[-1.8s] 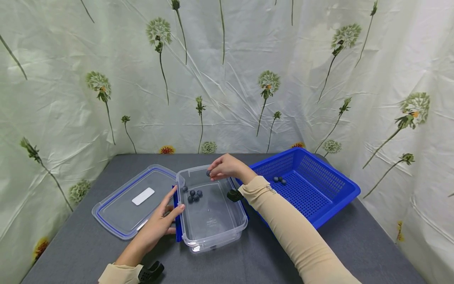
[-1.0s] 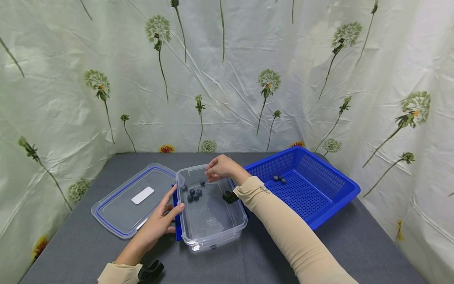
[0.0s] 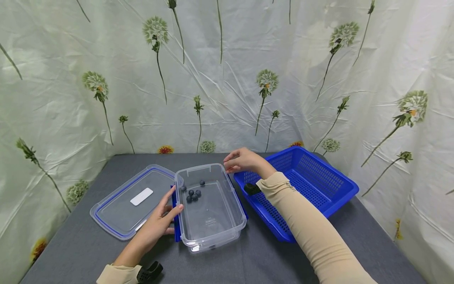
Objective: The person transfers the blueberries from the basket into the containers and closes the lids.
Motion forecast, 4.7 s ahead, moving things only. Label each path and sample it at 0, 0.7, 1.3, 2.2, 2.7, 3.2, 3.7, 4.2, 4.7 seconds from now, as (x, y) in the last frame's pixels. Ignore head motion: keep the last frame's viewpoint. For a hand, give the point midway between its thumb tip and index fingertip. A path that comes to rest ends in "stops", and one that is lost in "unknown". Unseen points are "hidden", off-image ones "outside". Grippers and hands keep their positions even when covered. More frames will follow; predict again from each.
right hand: (222, 165) (244, 161) (261, 160) (278, 168) (282, 176) (282, 181) stops

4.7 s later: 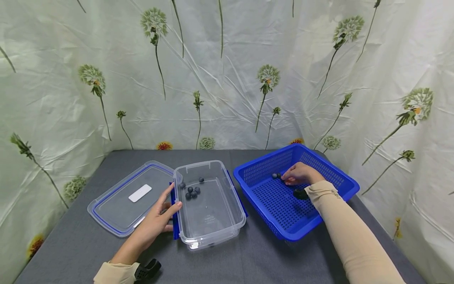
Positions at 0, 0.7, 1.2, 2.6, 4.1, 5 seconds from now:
blueberry: (282, 178) (281, 173) (279, 166) (257, 159) (213, 168) (198, 179)
right hand: (281, 180) (280, 173) (277, 165) (256, 159) (212, 169) (197, 180)

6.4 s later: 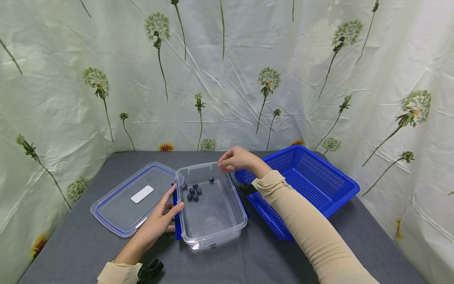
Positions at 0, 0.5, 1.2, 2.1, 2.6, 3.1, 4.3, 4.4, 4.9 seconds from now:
right hand: (217, 165) (232, 160) (253, 153) (270, 157) (273, 161) (274, 171) (274, 179) stops

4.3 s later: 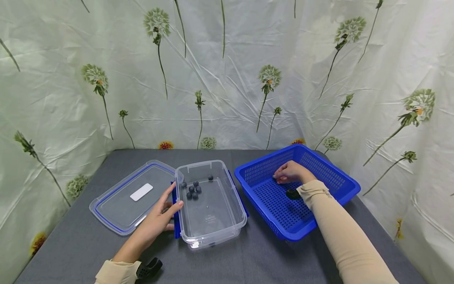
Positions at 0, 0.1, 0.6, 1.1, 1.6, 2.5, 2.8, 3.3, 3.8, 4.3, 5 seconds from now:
blueberry: (275, 178) (275, 178) (274, 179) (273, 179) (273, 179) (273, 169) (269, 165) (255, 161) (235, 165) (216, 170) (206, 177)
right hand: (274, 178) (274, 178) (274, 179) (273, 180) (272, 178) (271, 169) (268, 166) (254, 163) (235, 166) (215, 172) (204, 179)

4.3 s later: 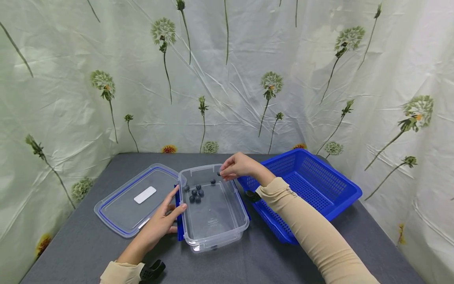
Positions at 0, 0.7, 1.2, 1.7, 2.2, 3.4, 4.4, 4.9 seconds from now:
blueberry: (219, 174) (209, 180) (207, 186) (207, 182) stops
right hand: (218, 175) (207, 182) (205, 185) (207, 181) (221, 169) (270, 159) (279, 179) (281, 181)

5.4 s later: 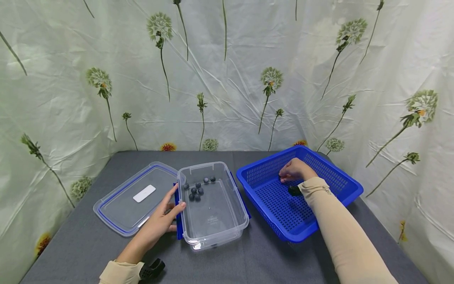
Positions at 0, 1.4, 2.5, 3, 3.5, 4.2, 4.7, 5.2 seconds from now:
blueberry: (280, 176) (268, 157) (234, 161) (219, 168) (211, 177) (201, 184) stops
left hand: (178, 194) (178, 195) (178, 194) (178, 195) (178, 194) (176, 192) (132, 180) (108, 186)
right hand: (280, 176) (268, 158) (233, 163) (217, 169) (208, 178) (199, 178) (157, 198) (125, 231)

